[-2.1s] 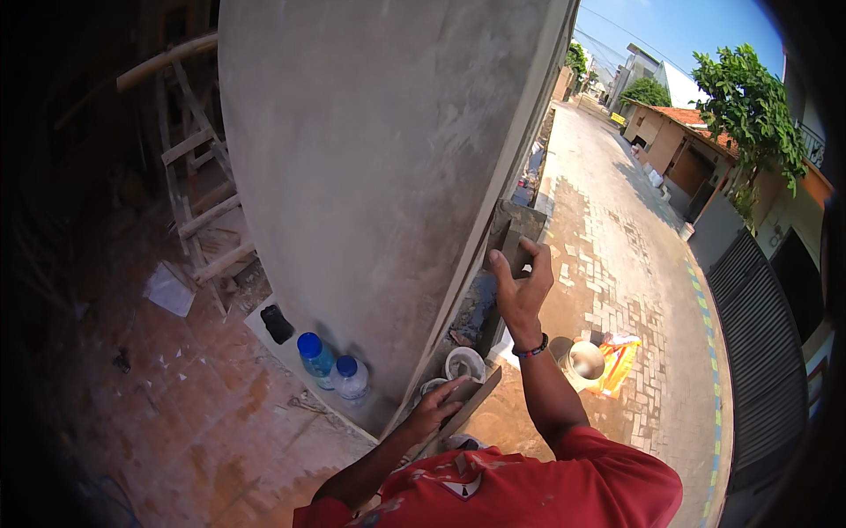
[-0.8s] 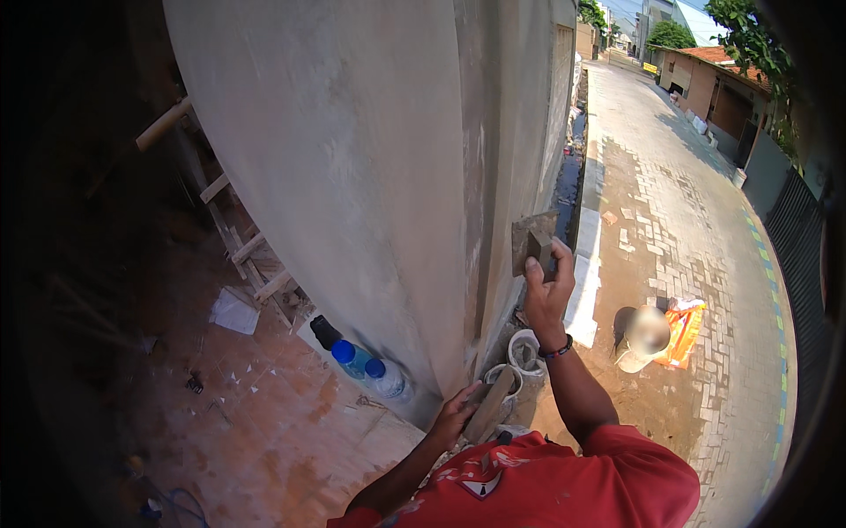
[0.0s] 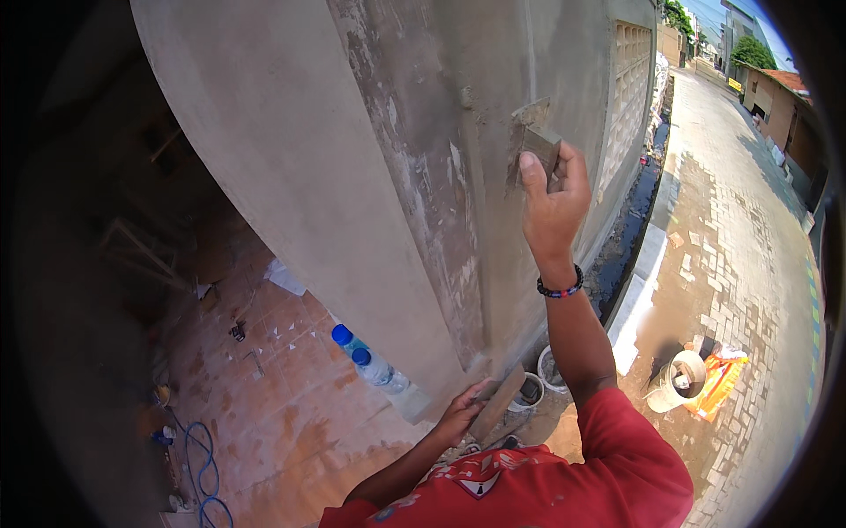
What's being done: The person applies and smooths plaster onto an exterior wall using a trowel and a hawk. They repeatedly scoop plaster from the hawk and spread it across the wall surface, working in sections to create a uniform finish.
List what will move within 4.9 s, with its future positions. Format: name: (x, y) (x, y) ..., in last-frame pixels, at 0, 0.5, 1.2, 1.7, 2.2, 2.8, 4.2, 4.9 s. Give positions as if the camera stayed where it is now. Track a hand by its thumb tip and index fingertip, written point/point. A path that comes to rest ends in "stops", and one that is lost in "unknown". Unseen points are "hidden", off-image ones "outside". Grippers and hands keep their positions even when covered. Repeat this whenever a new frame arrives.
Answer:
small rectangular plastering trowel: (531, 145) (498, 182) (537, 199) (488, 235) (533, 131) (492, 156) (522, 202) (515, 176)
long plaster-coated hawk: (497, 403) (494, 400) (491, 402) (484, 401) (492, 398) (500, 393) (516, 404) (511, 408)
left hand: (485, 406)/(491, 382) (482, 404)/(487, 379) (478, 408)/(483, 381) (471, 408)/(475, 385) (478, 403)/(482, 379) (487, 396)/(491, 373) (504, 399)/(516, 382) (500, 402)/(513, 386)
right hand: (523, 154)/(541, 139) (505, 182)/(523, 168) (527, 215)/(539, 203) (500, 235)/(514, 221) (524, 143)/(538, 130) (507, 152)/(520, 136) (504, 221)/(533, 190) (495, 197)/(525, 165)

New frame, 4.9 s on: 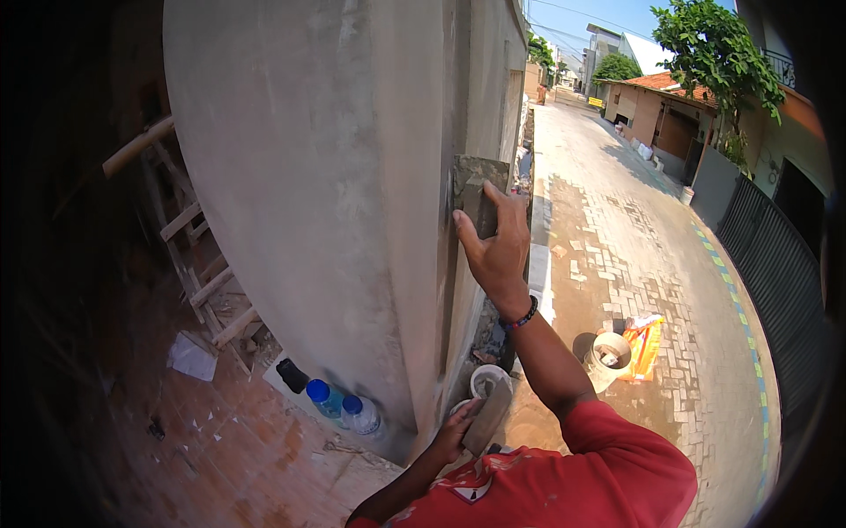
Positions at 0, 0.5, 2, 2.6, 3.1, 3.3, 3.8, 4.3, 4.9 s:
small rectangular plastering trowel: (478, 198) (515, 106) (498, 217) (476, 285) (518, 134) (490, 101) (496, 139) (526, 151) (480, 95)
long plaster-coated hawk: (486, 418) (489, 416) (489, 423) (485, 430) (480, 415) (477, 406) (486, 405) (490, 407) (502, 406)
left hand: (475, 417)/(479, 400) (474, 415)/(478, 400) (480, 420)/(483, 406) (472, 427)/(474, 414) (466, 413)/(469, 400) (465, 406)/(467, 392) (474, 400)/(476, 391) (478, 403)/(481, 392) (490, 403)/(493, 391)
right hand: (462, 218)/(487, 188) (499, 123)/(527, 94) (480, 236)/(508, 206) (474, 292)/(488, 268) (531, 132)/(514, 120) (498, 100)/(495, 86) (498, 136)/(502, 122) (529, 162)/(536, 140) (508, 103)/(493, 83)

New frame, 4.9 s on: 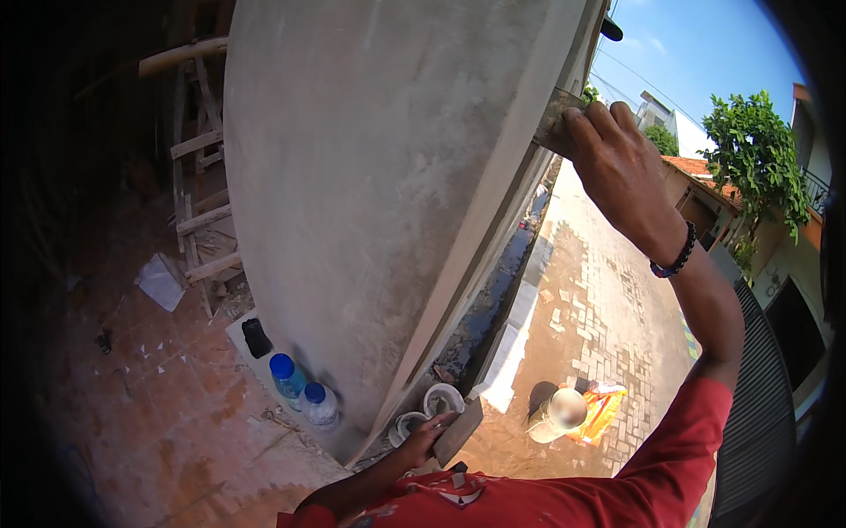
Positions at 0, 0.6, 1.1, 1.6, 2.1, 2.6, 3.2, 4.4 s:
small rectangular plastering trowel: (560, 124) (633, 82) (530, 238) (620, 43) (589, 157) (531, 342) (495, 439) (416, 427)
long plaster-coated hawk: (457, 432) (450, 427) (443, 425) (448, 421) (449, 424) (444, 421) (424, 458) (376, 513)
left hand: (448, 426)/(453, 414) (438, 420)/(446, 409) (431, 421)/(437, 408) (436, 415)/(443, 406) (436, 417)/(444, 407) (428, 416)/(448, 414) (410, 455)/(422, 452) (361, 513)/(372, 511)
right hand: (584, 143)/(579, 118) (641, 75)/(637, 57) (530, 238)/(528, 225) (625, 50)/(621, 31) (593, 155)/(588, 143) (546, 343)/(536, 334) (502, 439)/(496, 436) (412, 433)/(414, 434)

